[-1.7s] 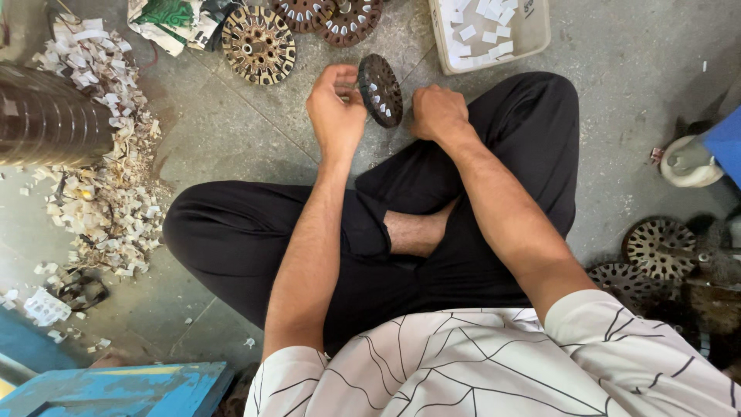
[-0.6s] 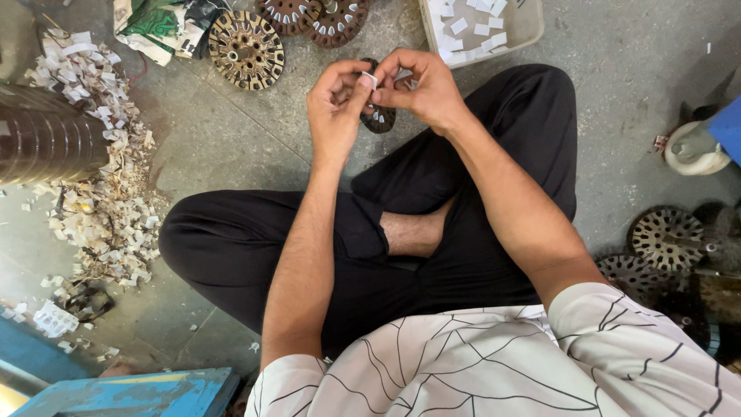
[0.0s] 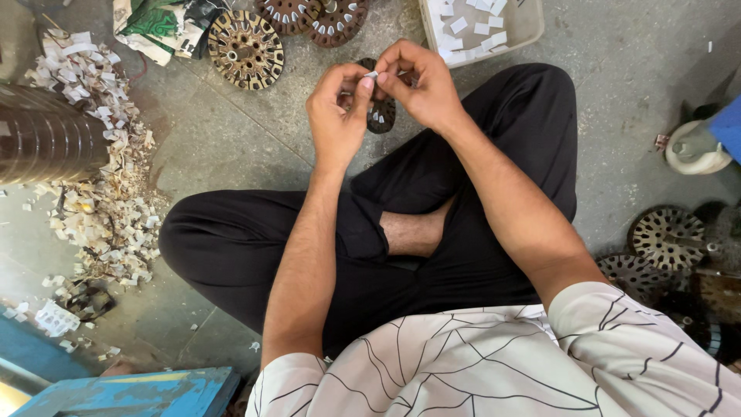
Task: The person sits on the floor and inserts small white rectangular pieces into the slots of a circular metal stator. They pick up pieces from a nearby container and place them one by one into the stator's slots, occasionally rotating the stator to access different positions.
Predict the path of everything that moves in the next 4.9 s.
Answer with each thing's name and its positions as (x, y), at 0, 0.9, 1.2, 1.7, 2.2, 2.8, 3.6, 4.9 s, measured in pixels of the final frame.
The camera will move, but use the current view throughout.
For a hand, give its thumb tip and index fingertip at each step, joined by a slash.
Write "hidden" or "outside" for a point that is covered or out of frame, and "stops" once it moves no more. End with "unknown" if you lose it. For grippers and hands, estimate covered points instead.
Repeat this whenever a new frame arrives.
small white rectangular piece: (370, 75) (375, 84) (367, 89) (374, 75) (364, 90) (366, 90) hidden hidden
small white rectangular piece: hidden hidden hidden hidden hidden hidden (397, 98) (402, 72)
left hand: (369, 78)/(367, 74) (372, 90)/(371, 89) (364, 91)/(363, 91) (360, 79)/(350, 73) (349, 87)/(351, 86) (347, 90)/(349, 84) (367, 98)/(368, 80) (360, 75)/(351, 60)
right hand: (378, 77)/(380, 71) (383, 83)/(386, 81) (374, 90)/(374, 83) (382, 79)/(380, 67) (372, 91)/(367, 81) (377, 94)/(374, 80) (400, 40)/(366, 60) (373, 78)/(374, 75)

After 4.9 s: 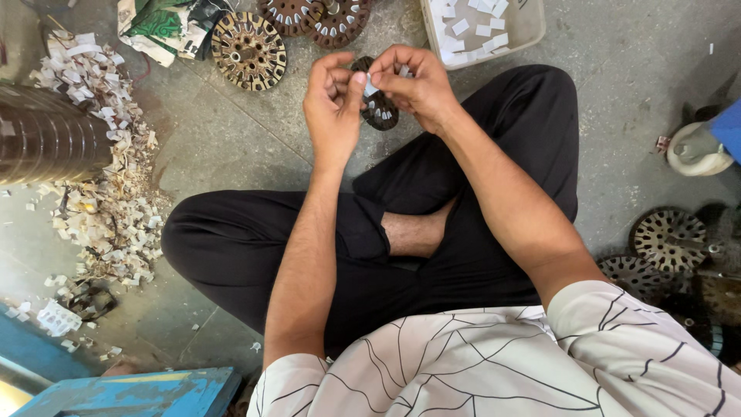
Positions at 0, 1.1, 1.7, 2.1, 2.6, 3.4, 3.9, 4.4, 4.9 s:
small white rectangular piece: (404, 72) hidden (391, 87) hidden hidden hidden (405, 129) (405, 129) (398, 114)
left hand: (362, 74)/(353, 59) (362, 87)/(359, 90) (353, 81)/(347, 69) (352, 85)/(351, 73) (353, 87)/(351, 77) (354, 91)/(351, 80) (350, 97)/(351, 81) (354, 104)/(351, 84) (342, 93)/(347, 81)
right hand: (375, 77)/(376, 74) (370, 90)/(371, 80) (374, 84)/(371, 71) (373, 81)/(371, 75) (372, 85)/(369, 76) (373, 93)/(369, 82) (369, 95)/(376, 88) (372, 95)/(374, 90) (411, 123)/(414, 109)

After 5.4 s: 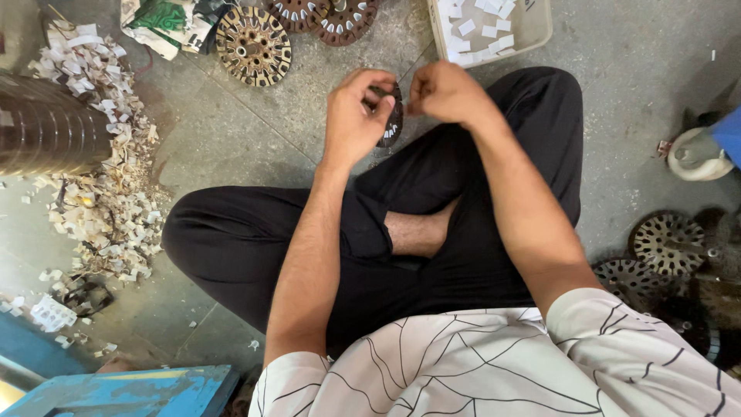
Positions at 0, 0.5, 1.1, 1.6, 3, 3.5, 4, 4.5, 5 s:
dark round slotted metal stator: (383, 110) (385, 104) (385, 104) (385, 104) (378, 93) (379, 94) (379, 97) (391, 97) (391, 97)
translucent plastic tub of white pieces: (491, 23) (491, 23) (491, 23) (491, 23) (491, 23) (499, 19) (505, 18) stops
small white rectangular piece: (395, 94) (387, 74) (384, 81) (387, 70) (374, 90) hidden hidden hidden hidden
left hand: (387, 98)/(388, 78) (387, 83)/(385, 77) (379, 82)/(379, 79) (377, 82)/(375, 76) (356, 96)/(358, 82) (357, 98)/(358, 81) (355, 93)/(352, 77) (390, 81)/(390, 71) (372, 73)/(376, 61)
right hand: (409, 111)/(416, 104) (394, 75)/(396, 72) (389, 81)/(392, 77) (390, 79)/(390, 64) (379, 93)/(378, 83) (438, 93)/(443, 76) (441, 99)/(447, 81) (394, 76)/(402, 72) (380, 90)/(384, 73)

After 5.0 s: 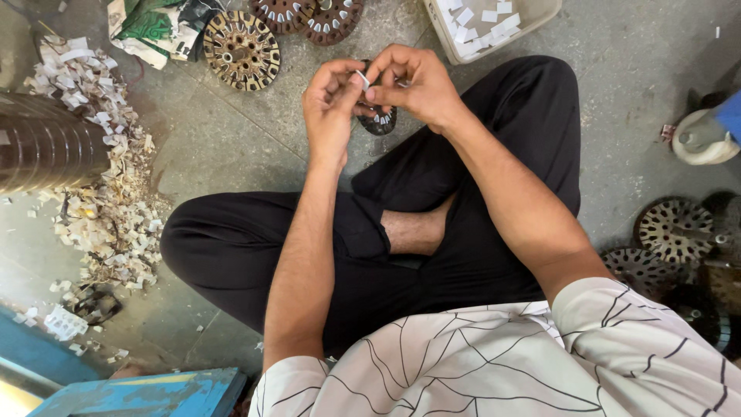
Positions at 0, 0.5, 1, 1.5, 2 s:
small white rectangular piece: (364, 80) (366, 68) (363, 85) (382, 72) (368, 91)
left hand: (357, 76)/(360, 64) (364, 74)/(362, 67) (360, 86)/(360, 87) (366, 85)/(353, 80) (357, 84)/(351, 88)
right hand: (366, 93)/(369, 76) (375, 66)/(377, 62) (371, 84)/(373, 80) (389, 77)/(385, 61) (376, 93)/(373, 82)

